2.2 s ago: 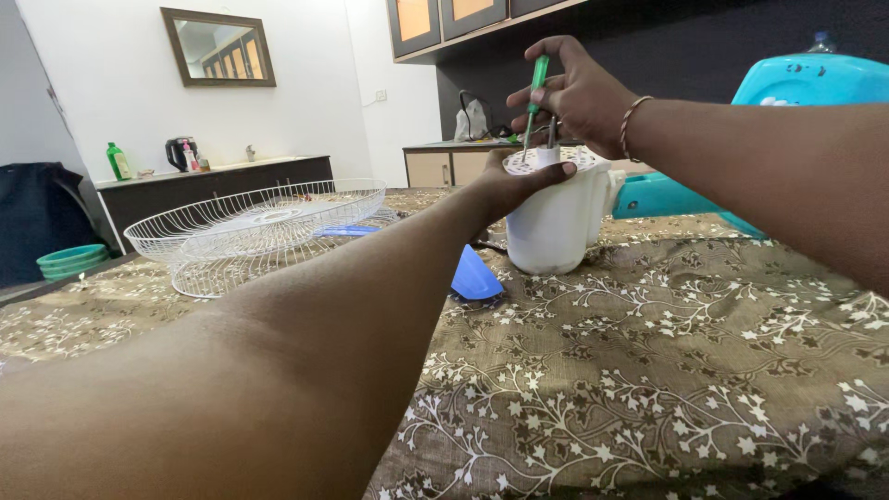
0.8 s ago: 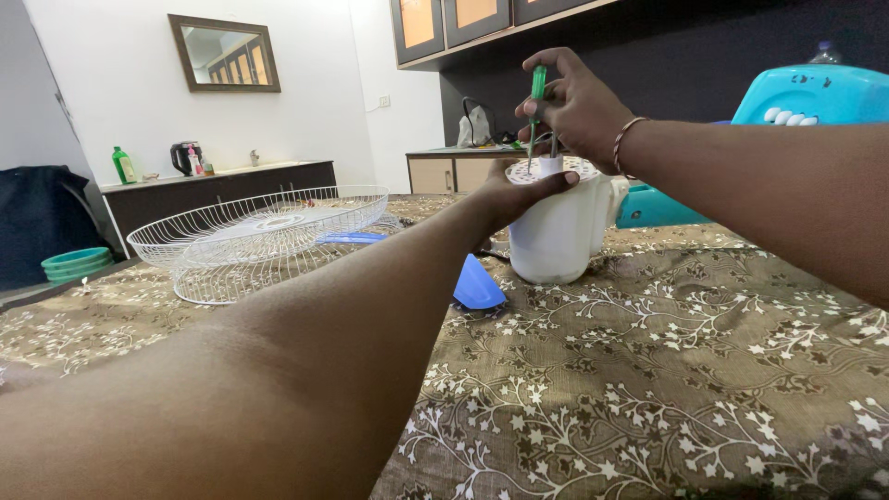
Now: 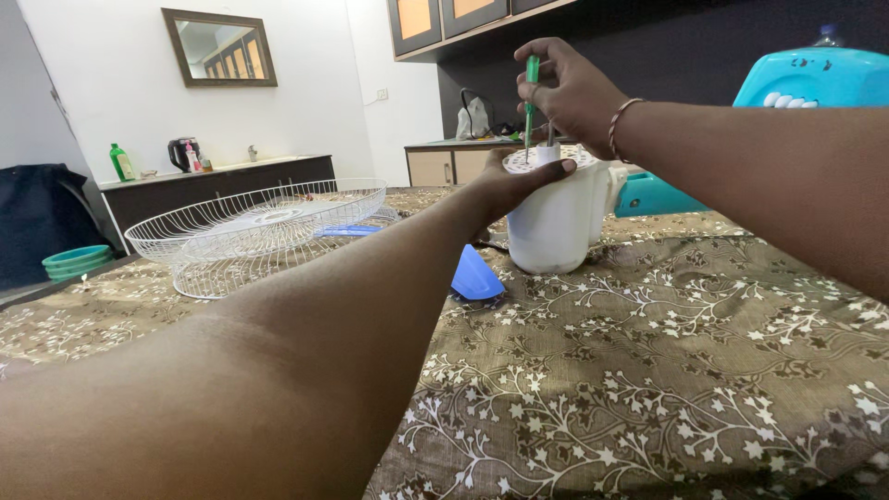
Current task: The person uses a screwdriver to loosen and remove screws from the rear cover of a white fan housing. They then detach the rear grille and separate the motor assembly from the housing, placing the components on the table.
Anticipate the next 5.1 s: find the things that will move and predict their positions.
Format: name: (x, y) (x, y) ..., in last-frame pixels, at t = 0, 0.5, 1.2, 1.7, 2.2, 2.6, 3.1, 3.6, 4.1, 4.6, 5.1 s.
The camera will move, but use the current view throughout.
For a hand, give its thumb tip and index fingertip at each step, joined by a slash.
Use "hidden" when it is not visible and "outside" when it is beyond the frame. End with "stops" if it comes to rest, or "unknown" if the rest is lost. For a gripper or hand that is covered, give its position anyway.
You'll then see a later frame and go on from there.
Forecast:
left hand: (570, 165)/(507, 158) (574, 170)/(519, 153) (569, 174)/(509, 159) (569, 173)/(505, 158) (567, 169)/(505, 157) (566, 170)/(505, 159) (567, 174)/(503, 162) (571, 171)/(512, 156) (572, 170)/(505, 155) (573, 172)/(512, 152) (516, 95)/(516, 101)
right hand: (519, 89)/(520, 60) (522, 79)/(512, 56) (516, 86)/(511, 63) (519, 82)/(511, 75) (527, 82)/(525, 68) (515, 78)/(502, 74) (515, 81)/(513, 60) (508, 86)/(509, 67) (525, 76)/(510, 67) (530, 86)/(525, 57) (529, 84)/(531, 56)

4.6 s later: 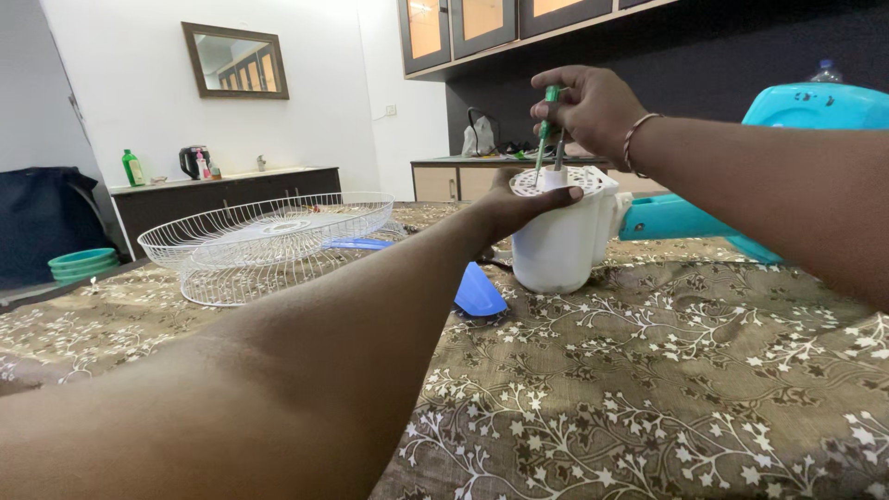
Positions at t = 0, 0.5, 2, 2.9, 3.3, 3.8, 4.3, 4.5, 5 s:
green-handled screwdriver: (546, 128) (542, 126) (519, 123) (529, 125) (526, 123) (538, 127) stops
left hand: (576, 195)/(517, 173) (522, 119)/(521, 124) (526, 91)/(527, 105) (530, 104)/(532, 108) (541, 113)/(516, 106) (547, 133)/(530, 123) (581, 182)/(527, 170) (581, 185)/(522, 171) (581, 186)/(517, 173)
right hand: (536, 112)/(531, 84) (535, 110)/(537, 84) (543, 148)/(538, 132) (543, 150)/(542, 124) (531, 144)/(531, 113) (524, 96)/(523, 97) (516, 107)/(518, 84) (526, 105)/(529, 82) (529, 106)/(521, 82)

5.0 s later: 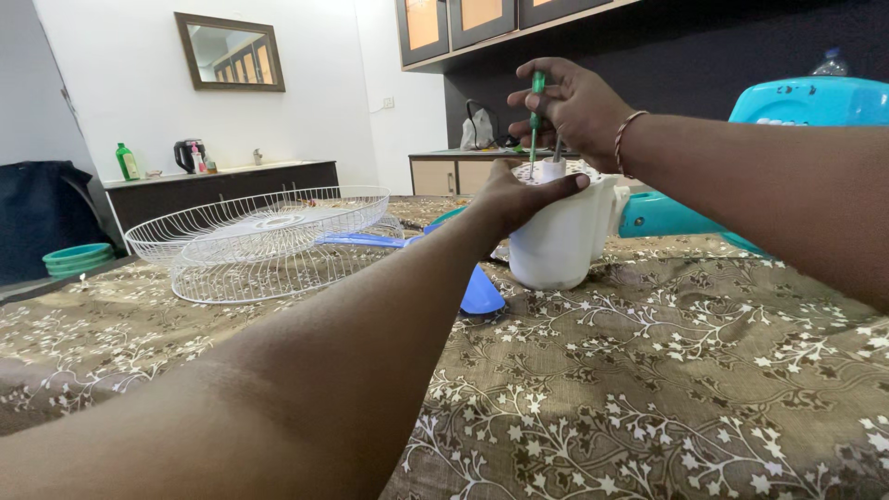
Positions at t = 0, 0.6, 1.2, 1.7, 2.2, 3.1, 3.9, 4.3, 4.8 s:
right hand: (528, 99)/(520, 74) (518, 103)/(518, 74) (514, 102)/(521, 81) (526, 103)/(513, 72) (514, 105)/(509, 80) (539, 94)/(536, 72) (540, 95)/(538, 69) (537, 98)/(535, 73) (522, 103)/(519, 85)

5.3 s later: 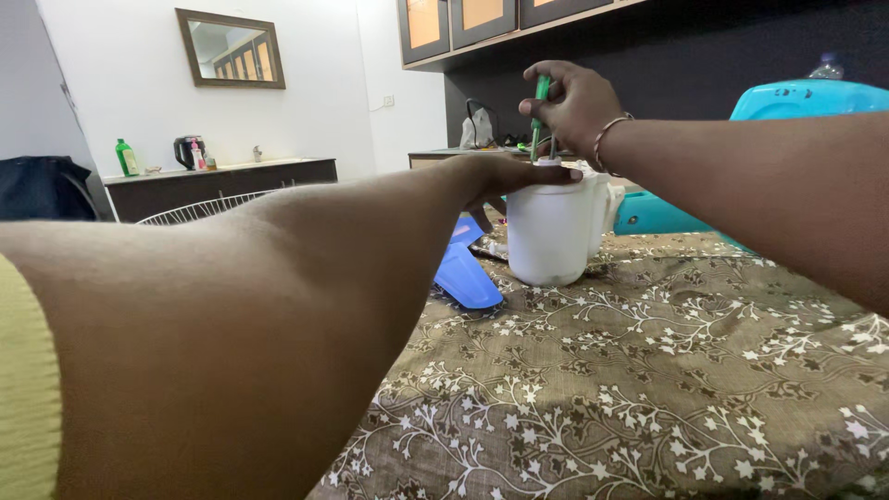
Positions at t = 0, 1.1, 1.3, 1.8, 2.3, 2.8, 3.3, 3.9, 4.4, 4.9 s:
left hand: (580, 176)/(543, 185) (591, 178)/(513, 161) stops
right hand: (524, 108)/(527, 79) (534, 102)/(538, 76) (533, 104)/(536, 78) (522, 106)/(509, 72) (518, 104)/(516, 79) (504, 104)/(511, 89) (517, 100)/(502, 80) (517, 103)/(503, 71) (516, 102)/(508, 72) (525, 95)/(515, 73)

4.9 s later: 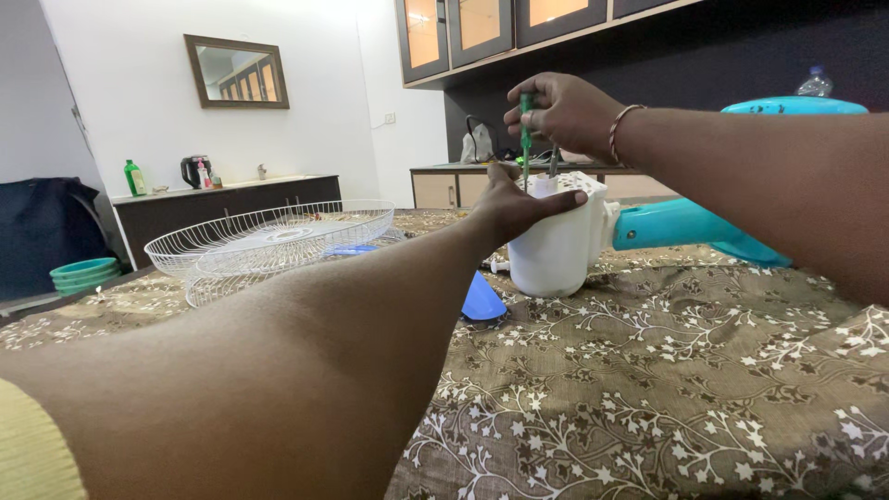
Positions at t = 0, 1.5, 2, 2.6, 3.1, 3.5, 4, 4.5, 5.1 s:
green-handled screwdriver: (526, 137) (527, 140) (532, 138) (533, 137) (533, 138) (541, 136) (536, 136) (582, 147) (582, 149)
left hand: (580, 200)/(512, 176) (584, 201)/(539, 175) (583, 199)/(533, 174) (581, 199)/(536, 176) (581, 199)/(537, 174) (583, 200)/(537, 174) (589, 204)/(537, 169) (541, 183)/(541, 173) (529, 187)/(539, 185)
right hand: (519, 118)/(509, 97) (515, 126)/(524, 101) (526, 126)/(524, 99) (522, 118)/(513, 97) (517, 116)/(528, 110) (538, 110)/(529, 98) (529, 122)/(519, 96) (600, 124)/(603, 117) (594, 128)/(603, 122)

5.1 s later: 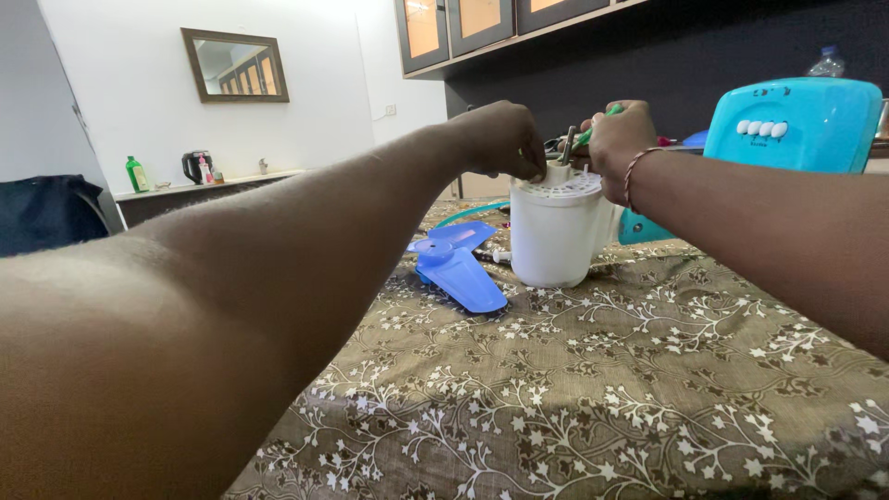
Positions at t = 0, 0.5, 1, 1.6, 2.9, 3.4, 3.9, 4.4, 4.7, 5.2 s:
green-handled screwdriver: (585, 136) (577, 134) (574, 123) (592, 102) (492, 149) (492, 153) (484, 154) (478, 171) (477, 171) (471, 163)
left hand: (530, 175)/(541, 174) (528, 174)/(535, 173) (527, 179)/(524, 175) (520, 176)/(521, 172) (525, 168)/(516, 178) (518, 161)/(513, 171) (514, 164)/(515, 168) (506, 173)/(508, 175) (507, 172)/(509, 176) (501, 168)/(506, 172)
right hand: (597, 114)/(607, 108) (588, 114)/(599, 101) (581, 97)/(597, 80) (583, 84)/(623, 62) (510, 122)/(506, 102) (547, 150)/(542, 142) (544, 158)/(544, 145) (541, 174)/(538, 170) (535, 175)/(529, 168) (526, 179)/(526, 172)

